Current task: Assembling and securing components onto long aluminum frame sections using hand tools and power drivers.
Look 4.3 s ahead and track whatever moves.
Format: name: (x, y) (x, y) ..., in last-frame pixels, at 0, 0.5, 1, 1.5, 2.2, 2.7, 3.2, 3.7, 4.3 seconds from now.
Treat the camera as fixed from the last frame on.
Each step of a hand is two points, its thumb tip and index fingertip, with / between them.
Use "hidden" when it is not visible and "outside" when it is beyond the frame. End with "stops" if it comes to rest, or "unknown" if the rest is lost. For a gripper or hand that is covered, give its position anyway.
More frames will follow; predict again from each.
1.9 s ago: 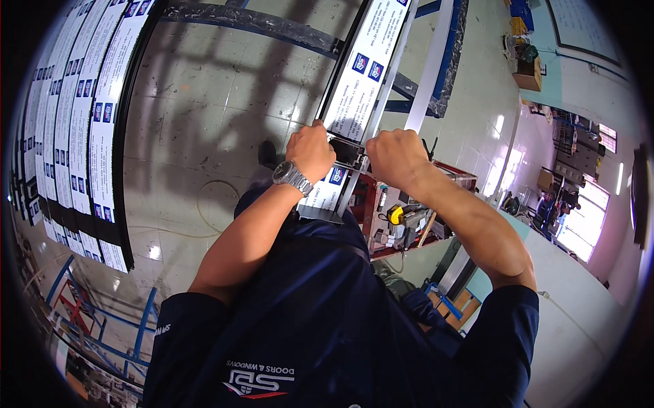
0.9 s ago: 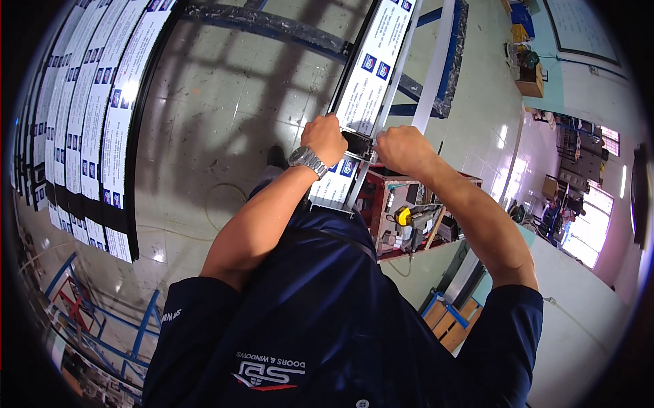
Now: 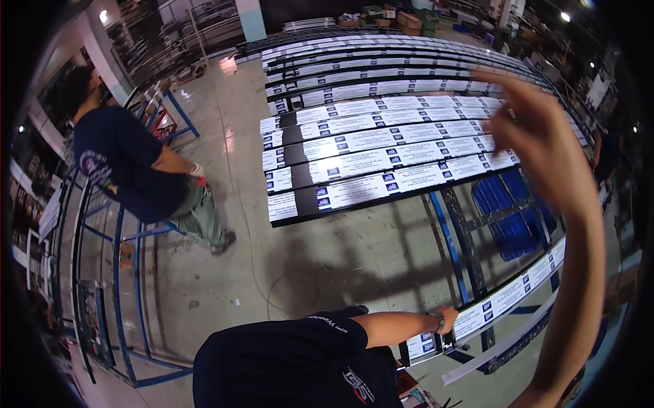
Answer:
small silver metal block: hidden outside (405, 402) (427, 400) (464, 343) (457, 347) (453, 352) (453, 352) (446, 352)
left hand: (443, 323)/(446, 318) (426, 309)/(427, 305) (430, 309)/(435, 305) (432, 314)/(435, 310) (434, 327)/(435, 321) stops
right hand: (489, 132)/(475, 84) outside (391, 393)/(390, 397) (415, 400)/(413, 399) (448, 353)/(451, 362) (444, 358)/(443, 364) (435, 356)/(442, 363) (442, 355)/(448, 364) (450, 346)/(452, 356)

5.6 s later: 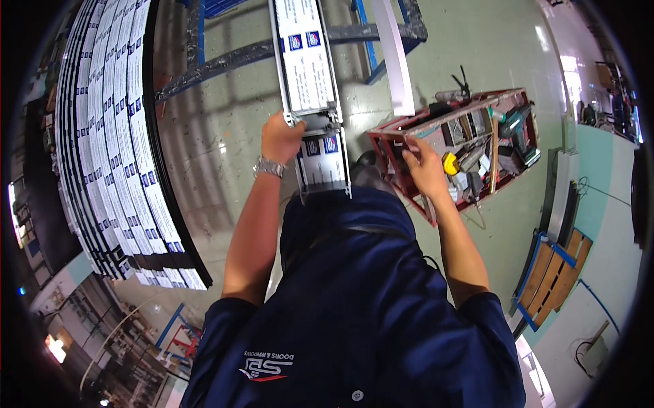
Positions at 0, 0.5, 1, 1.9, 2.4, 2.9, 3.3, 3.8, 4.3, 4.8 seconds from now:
green-tipped mallet with wooden handle: (495, 146) (495, 146) (495, 146) (518, 159) (347, 264) (273, 248) (276, 256) (279, 254) (432, 217) (517, 136)
small silver metal block: (411, 144) (449, 195) stops
left hand: (303, 123)/(296, 119) (295, 126)/(290, 121) (296, 122)/(294, 117) (271, 128)/(273, 118) (303, 119)/(308, 103) (309, 120)/(312, 108) (306, 119)/(311, 109) (310, 117)/(315, 98) (305, 123)/(305, 100) (286, 130)/(285, 103)
right hand: (405, 154)/(408, 138) (385, 191)/(380, 185) (419, 182)/(423, 180) (498, 175)/(504, 179) (356, 255)/(351, 247) (284, 238)/(285, 237) (290, 244)/(290, 243) (292, 243)/(293, 238) (430, 218)/(436, 210) (516, 153)/(518, 147)

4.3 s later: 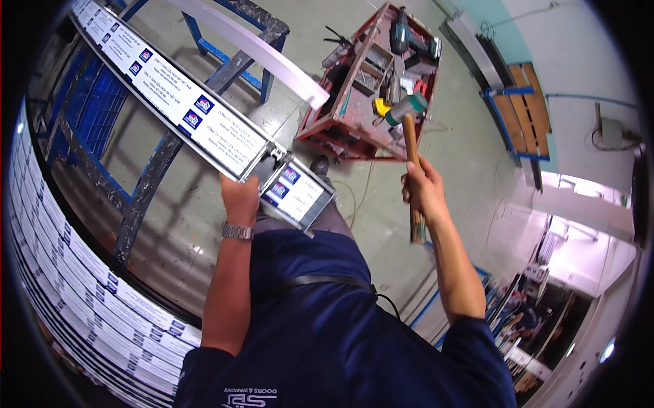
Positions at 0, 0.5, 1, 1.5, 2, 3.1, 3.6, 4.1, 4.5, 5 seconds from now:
green-tipped mallet with wooden handle: (413, 161) (416, 45) (406, 34) (412, 45) stops
teal and black cordless drill: (407, 37) (407, 37) (407, 37) (407, 37) (427, 26) (414, 161) (316, 230) (176, 318) (164, 300) (166, 284)
left hand: (254, 176)/(237, 157) (245, 195)/(224, 174) (239, 197)/(225, 182) (246, 184)/(226, 162) (248, 185)/(227, 169) (266, 181)/(247, 171) (271, 183)/(219, 165) (279, 181)/(243, 172) stops
right hand: (410, 163)/(408, 153) (426, 57)/(422, 51) (415, 38)/(411, 29) (413, 42)/(409, 34) (420, 36)/(424, 25) (446, 132)/(447, 120) (429, 176)/(416, 150) (358, 185)/(317, 162) (332, 179)/(308, 158) (352, 162)/(308, 135)

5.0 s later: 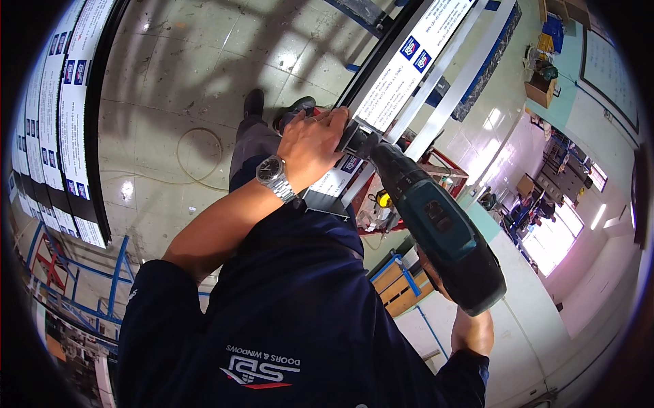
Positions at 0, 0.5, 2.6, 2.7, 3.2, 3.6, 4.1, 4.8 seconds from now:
teal and black cordless drill: (441, 226) (425, 206) (412, 208) (413, 208) (448, 255) (420, 242) (414, 251) (407, 240)
right hand: (420, 250)/(434, 211) (416, 228)/(420, 196) (424, 227)/(428, 203) (423, 221)/(427, 200) (448, 268)/(451, 226) (392, 201)/(392, 162) (409, 263)/(411, 231) (413, 249)/(411, 219)

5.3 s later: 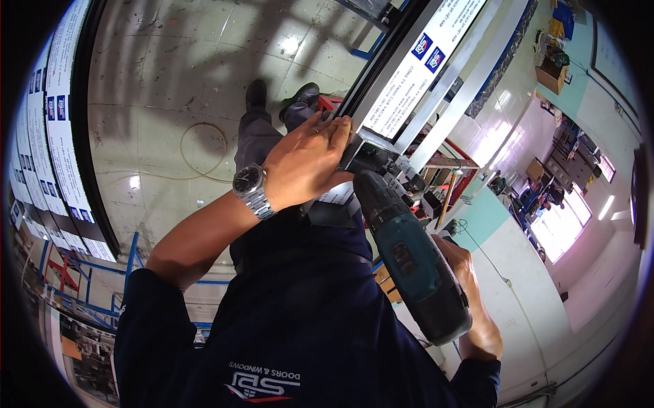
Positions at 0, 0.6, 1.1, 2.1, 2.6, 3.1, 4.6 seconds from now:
teal and black cordless drill: (412, 257) (410, 251) (409, 251) (413, 253) (410, 249) (414, 257) (458, 187)
right hand: (410, 273)/(411, 238) (411, 262)/(412, 230) (413, 261)/(416, 237) (415, 258)/(420, 239) (416, 255)/(422, 239) (428, 273)/(427, 240) (448, 191)/(463, 188)

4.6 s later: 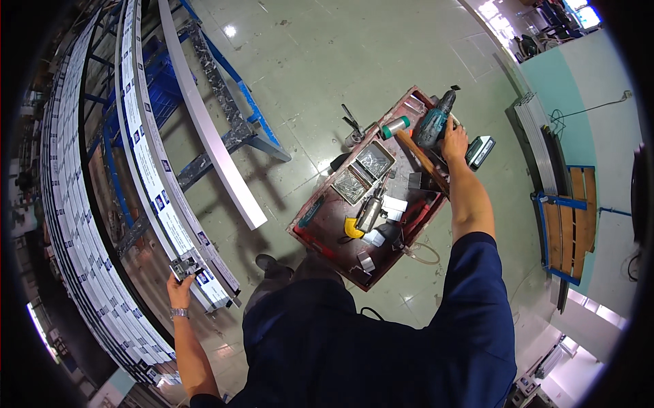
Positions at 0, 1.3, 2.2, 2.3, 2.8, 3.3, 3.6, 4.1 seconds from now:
teal and black cordless drill: (441, 124) (426, 134) stops
gray pneumatic screwdriver: (371, 213) (369, 210) (371, 315) (371, 316) (398, 287) (382, 239) (347, 263) (332, 298)
small screws: hidden hidden hidden hidden hidden (248, 265) (207, 288) (191, 298)
left hand: (191, 277)/(186, 266) (181, 281)/(170, 267) (345, 191)/(344, 192) (346, 190)/(345, 192) (348, 198)/(347, 193) (238, 264)/(249, 262) (201, 285)/(208, 288) (183, 293)/(188, 295)
right hand: (446, 140)/(451, 115) (386, 225)/(390, 204) (371, 327)/(386, 313) (369, 330)/(383, 316) (386, 307)/(392, 295) (361, 276)/(359, 264) (332, 305)/(326, 293) (318, 333)/(314, 321)

